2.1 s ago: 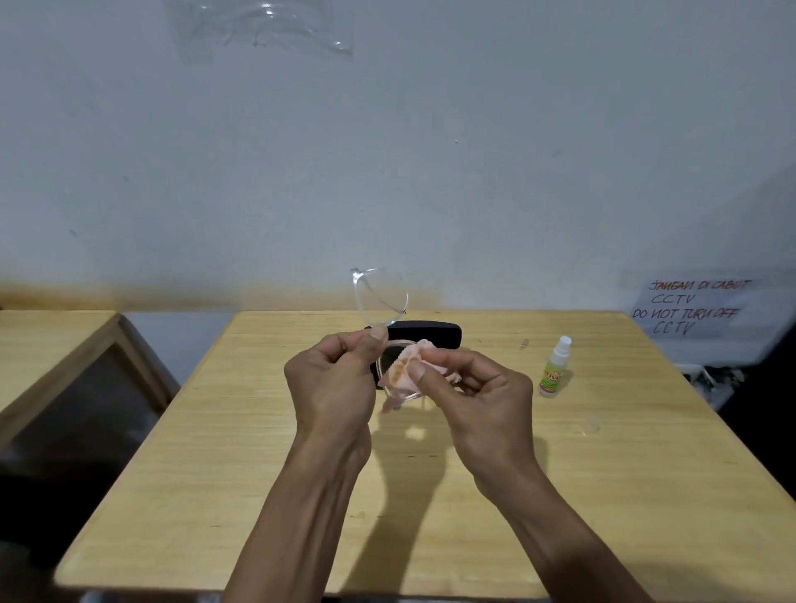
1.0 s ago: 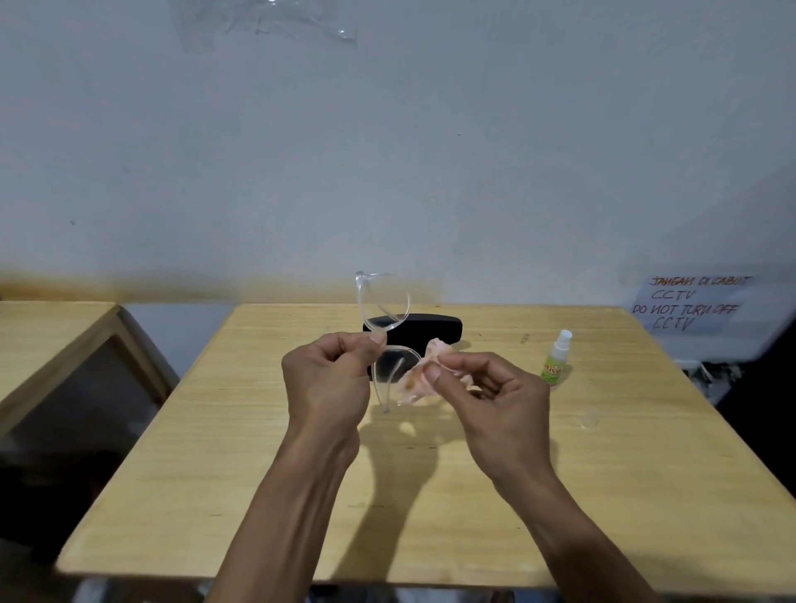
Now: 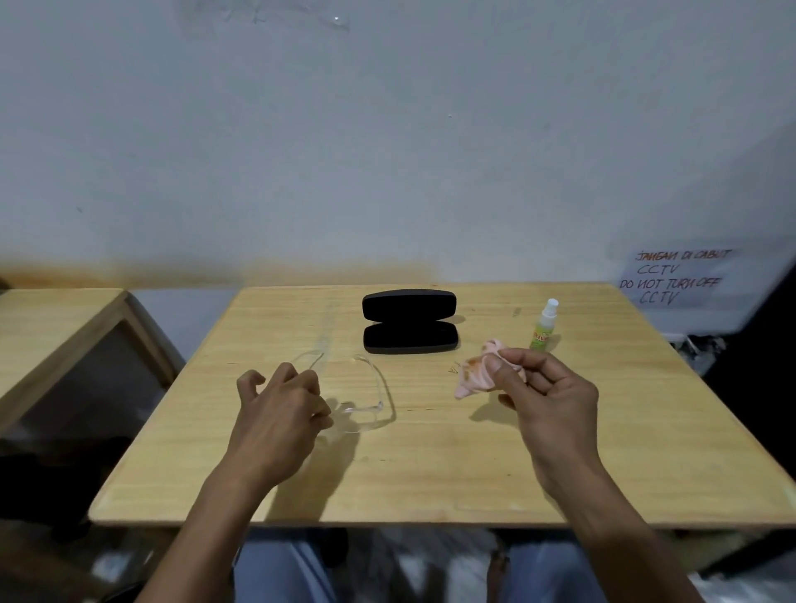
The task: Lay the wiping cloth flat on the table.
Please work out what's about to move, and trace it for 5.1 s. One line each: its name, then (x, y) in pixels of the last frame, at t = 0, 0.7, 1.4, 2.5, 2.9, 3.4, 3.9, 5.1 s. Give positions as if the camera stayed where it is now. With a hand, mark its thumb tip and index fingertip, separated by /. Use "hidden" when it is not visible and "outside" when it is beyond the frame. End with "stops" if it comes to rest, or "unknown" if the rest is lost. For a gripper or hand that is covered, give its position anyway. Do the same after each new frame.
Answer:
clear-framed glasses: (338, 404) (338, 376) stops
pink wiping cloth: (483, 369) (466, 379) (462, 415) (455, 376) (471, 379) (490, 379) (482, 395) (482, 410)
left hand: (335, 408)/(333, 408) (462, 384)/(452, 377) (452, 365)/(447, 377) (400, 334)/(403, 343) (417, 354)/(424, 355) (425, 366)/(429, 366) (415, 390)/(413, 393) (429, 477)/(431, 477)
right hand: (491, 363)/(500, 356) (477, 386)/(472, 381) (454, 399)/(453, 352) (504, 382)/(506, 357) (519, 384)/(526, 364) (524, 377)/(530, 373) (531, 386)/(529, 389) (540, 466)/(537, 457)

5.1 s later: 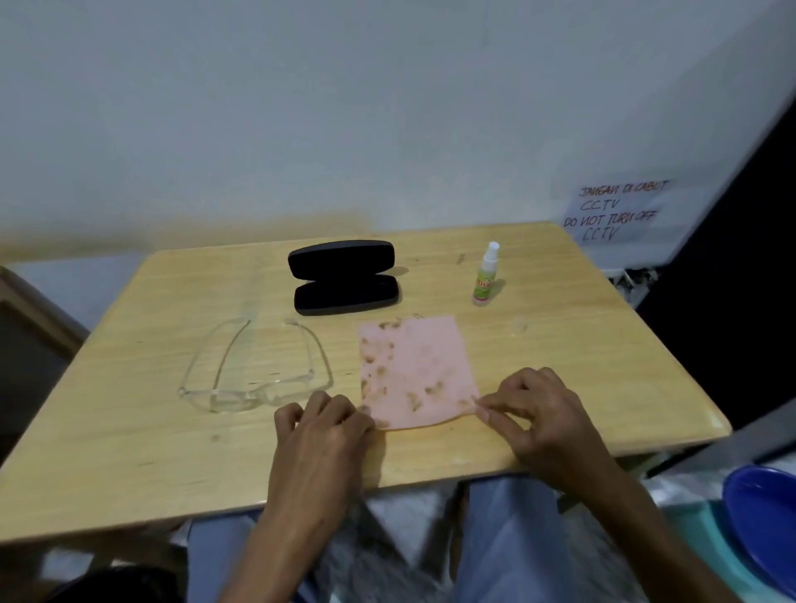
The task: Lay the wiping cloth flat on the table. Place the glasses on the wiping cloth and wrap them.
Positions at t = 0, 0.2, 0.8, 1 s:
pink wiping cloth: (417, 370) (417, 376) (392, 390) (392, 390)
left hand: (369, 442)/(370, 442) (372, 431)/(372, 443) (315, 392)/(310, 387) (208, 356)/(200, 358)
right hand: (483, 416)/(480, 408) (489, 417)/(484, 411) (446, 378)/(444, 375) (364, 352)/(363, 359)

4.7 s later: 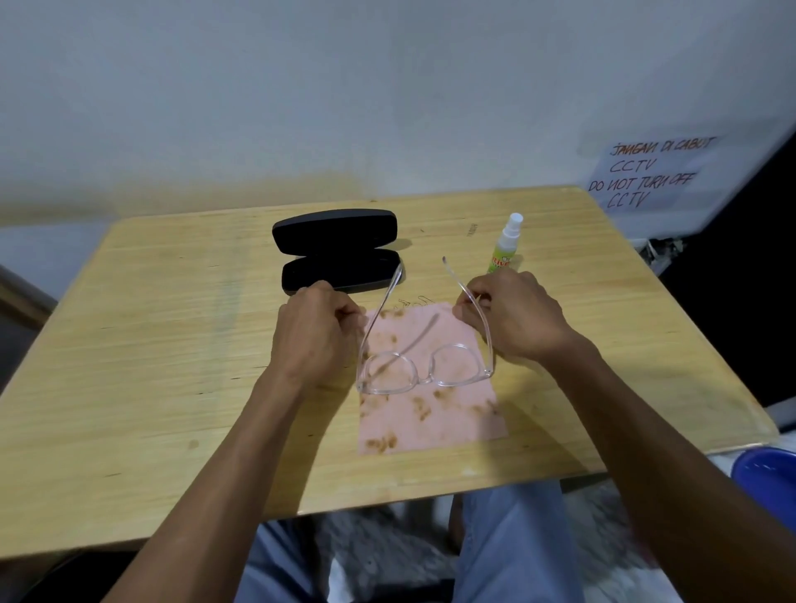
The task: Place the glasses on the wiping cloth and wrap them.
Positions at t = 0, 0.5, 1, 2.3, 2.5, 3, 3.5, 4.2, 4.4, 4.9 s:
pink wiping cloth: (427, 375) (430, 397) (431, 399) (430, 377) (429, 375) stops
left hand: (359, 313)/(358, 321) (358, 357)/(352, 379) (357, 359)/(356, 389) (364, 375)/(359, 379) (363, 365)/(354, 379) (356, 384)/(342, 366) (361, 353)/(363, 355) (390, 356)/(390, 361) (397, 365)/(395, 372) (387, 384)/(387, 344)
right hand: (462, 306)/(460, 314) (482, 351)/(498, 370) (499, 351)/(504, 366) (489, 357)/(500, 368) (486, 349)/(500, 366) (490, 367)/(508, 343) (488, 352)/(483, 348) (456, 371)/(458, 361) (482, 376)/(507, 354) (474, 377)/(465, 339)

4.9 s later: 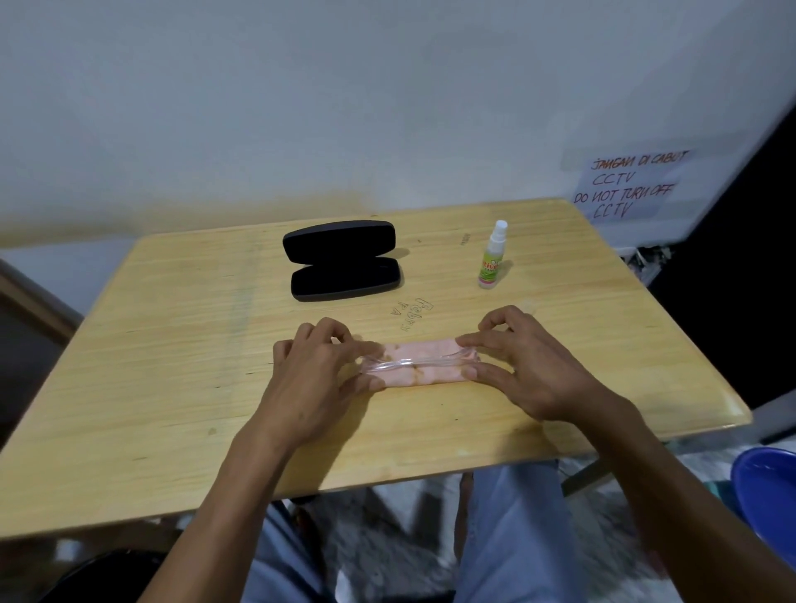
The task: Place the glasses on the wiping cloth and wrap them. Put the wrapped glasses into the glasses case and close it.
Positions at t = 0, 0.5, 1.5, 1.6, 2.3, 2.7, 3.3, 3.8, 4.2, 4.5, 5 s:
clear-framed glasses: (419, 363) (420, 365) (339, 267) (339, 269) (341, 274) stops
pink wiping cloth: (420, 363) (420, 363) (342, 267) (342, 268) stops
left hand: (385, 374)/(385, 339) (379, 370)/(377, 354) (309, 274)/(307, 267) (308, 274)/(308, 269) (312, 276)/(312, 273) (308, 277)/(312, 268) (287, 224)/(282, 226) (295, 229)/(290, 243) (299, 234)/(294, 247) (296, 241)/(294, 254) (291, 252)/(293, 255)
right hand: (465, 368)/(457, 334) (467, 370)/(466, 357) (378, 267)/(381, 263) (378, 271)/(381, 267) (380, 273)/(382, 273) (386, 270)/(382, 268) (384, 212)/(386, 214) (378, 222)/(381, 234) (380, 224)/(384, 233) (381, 231)/(382, 237) (386, 242)/(384, 241)

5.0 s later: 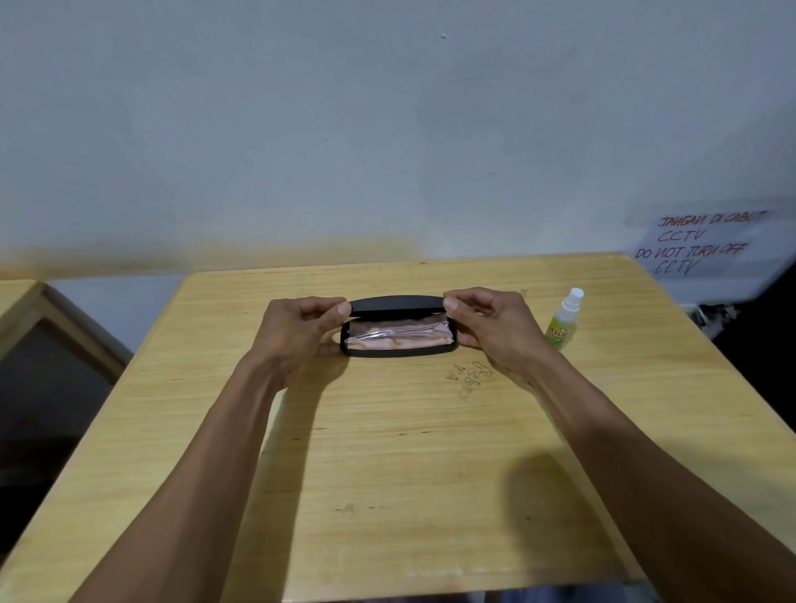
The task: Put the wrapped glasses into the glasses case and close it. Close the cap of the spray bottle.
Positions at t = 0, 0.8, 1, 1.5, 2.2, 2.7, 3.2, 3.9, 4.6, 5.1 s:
black glasses case: (398, 322) (398, 326) (398, 327) (397, 333) (396, 292) (379, 267) stops
clear bottle cap: hidden (597, 384) (597, 384) (597, 384) (597, 384) hidden hidden hidden (603, 387) (594, 289)
left hand: (347, 308)/(346, 309) (346, 324)/(343, 313) (347, 331)/(344, 316) (354, 353)/(343, 324) (367, 306)/(346, 284) (354, 273)/(338, 259) (356, 270)/(338, 256) (404, 326)/(387, 313) (589, 327)/(571, 302) (576, 331)/(566, 315)
right hand: (447, 301)/(443, 299) (448, 319)/(446, 304) (446, 324)/(446, 306) (440, 347)/(443, 321) (428, 309)/(444, 277) (401, 278)/(418, 252) (402, 275)/(417, 250) (503, 354)/(508, 325) (587, 396)/(595, 376) (589, 297)/(591, 282)

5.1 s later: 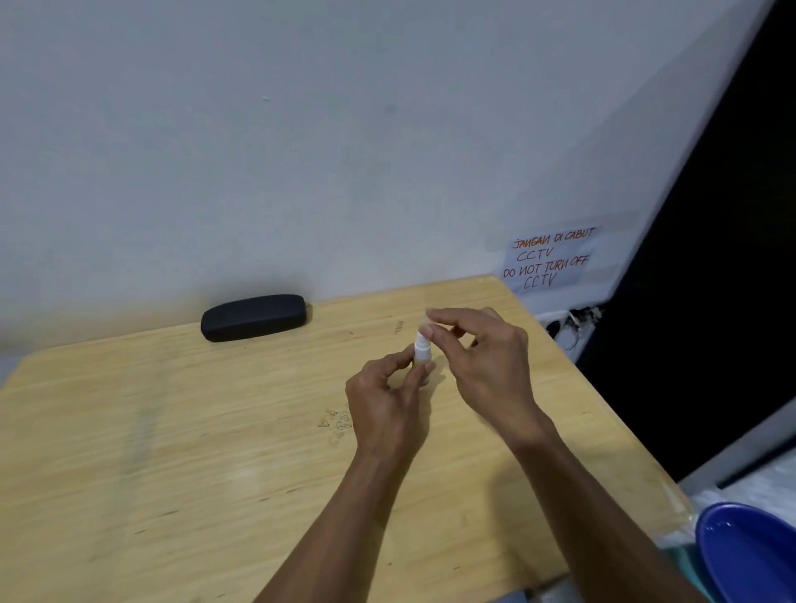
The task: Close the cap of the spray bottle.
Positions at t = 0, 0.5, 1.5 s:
small spray bottle with green label: (422, 361) (423, 367) (360, 311)
clear bottle cap: (427, 322) (421, 343) (359, 282)
left hand: (428, 360)/(419, 346) (424, 360)/(418, 354) (306, 391)/(285, 366)
right hand: (426, 329)/(427, 314) (422, 342)/(420, 327) (354, 303)/(359, 273)

